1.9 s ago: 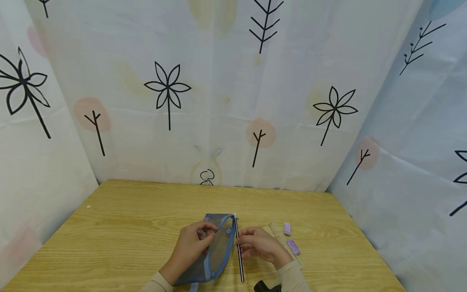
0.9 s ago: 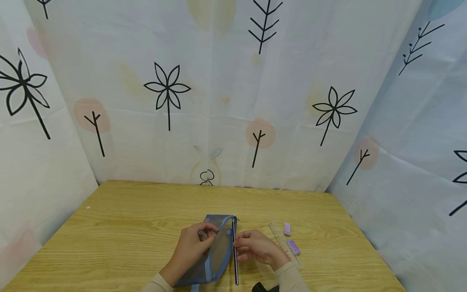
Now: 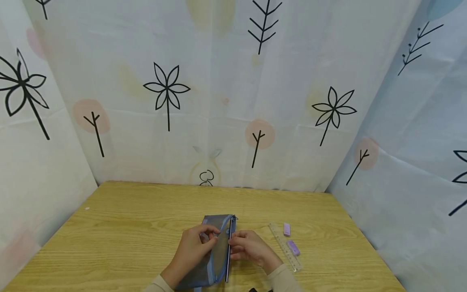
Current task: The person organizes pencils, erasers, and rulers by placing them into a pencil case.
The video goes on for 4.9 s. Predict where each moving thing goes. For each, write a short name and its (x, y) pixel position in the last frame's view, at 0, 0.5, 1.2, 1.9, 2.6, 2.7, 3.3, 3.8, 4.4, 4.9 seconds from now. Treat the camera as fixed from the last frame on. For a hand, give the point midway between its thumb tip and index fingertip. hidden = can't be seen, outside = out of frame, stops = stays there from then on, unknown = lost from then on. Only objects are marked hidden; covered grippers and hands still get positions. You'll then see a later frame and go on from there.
dark pen: (229, 250) (223, 250) (219, 249) (218, 249) hidden hidden hidden hidden hidden hidden
right hand: (227, 243) (223, 240) (217, 244) (215, 249) (215, 248) (217, 247) (253, 227) (279, 229) (281, 236) (280, 239)

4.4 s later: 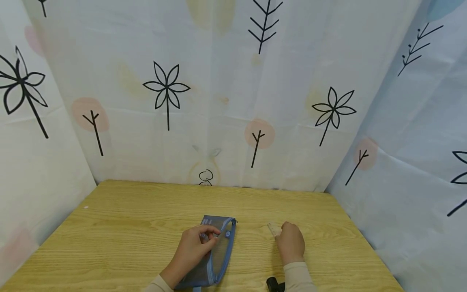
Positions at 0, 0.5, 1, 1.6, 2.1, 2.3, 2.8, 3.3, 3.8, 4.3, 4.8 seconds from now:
clear plastic ruler: (274, 230) (274, 230) (274, 231) (274, 232) (273, 231) (272, 234) (269, 243) (259, 245) (249, 247) (244, 251) (239, 255)
right hand: (280, 236) (280, 238) (279, 241) (276, 244) (274, 239) (271, 235) (263, 234) (251, 236) (242, 240) (236, 243) (233, 247)

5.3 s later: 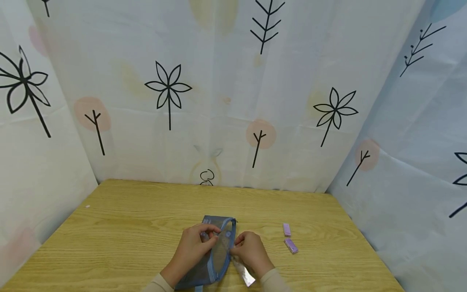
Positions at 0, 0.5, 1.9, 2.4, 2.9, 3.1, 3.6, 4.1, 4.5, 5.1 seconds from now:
clear plastic ruler: (236, 259) (238, 260) (230, 257) (223, 253) (220, 252) (220, 252) (219, 253) (218, 252) hidden hidden
right hand: (231, 251) (232, 251) (228, 239) (227, 241) (225, 244) (224, 244) (222, 246) (223, 243) (245, 232) (288, 241)

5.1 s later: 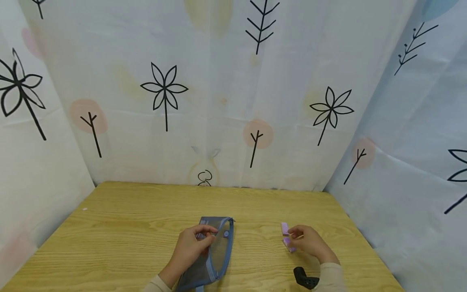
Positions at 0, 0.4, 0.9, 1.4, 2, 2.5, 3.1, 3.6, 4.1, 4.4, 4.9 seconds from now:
purple eraser: (289, 244) (288, 244) (288, 245) (288, 245) (286, 241) (283, 238) (277, 234) (273, 231) (267, 230) (263, 231) (255, 233)
right hand: (286, 240) (287, 245) (286, 247) (287, 249) (285, 245) (281, 242) (275, 237) (270, 233) (265, 231) (261, 233) (253, 234)

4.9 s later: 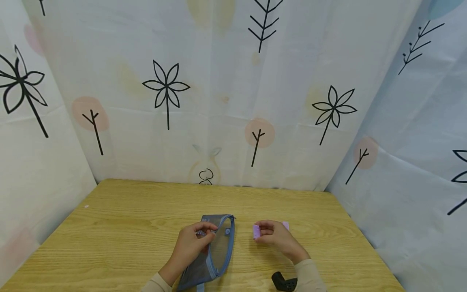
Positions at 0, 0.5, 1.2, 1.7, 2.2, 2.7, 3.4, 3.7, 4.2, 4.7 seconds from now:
purple eraser: (256, 232) (248, 235) (237, 238) (225, 244) (216, 249) (213, 253) hidden hidden hidden hidden
right hand: (254, 233) (245, 236) (234, 241) (221, 247) (213, 252) (212, 257) (214, 262) (214, 262) (211, 256) (232, 233)

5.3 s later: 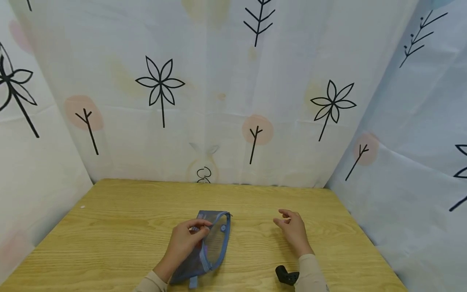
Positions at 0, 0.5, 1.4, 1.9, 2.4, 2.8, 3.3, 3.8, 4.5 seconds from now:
light purple eraser: (284, 226) (284, 226) (284, 225) (279, 223) (270, 222) (263, 220) (251, 219) (240, 225) (228, 232)
right hand: (276, 217) (282, 220) (284, 227) (279, 225) (269, 223) (262, 222) (249, 221) (237, 226) (226, 233)

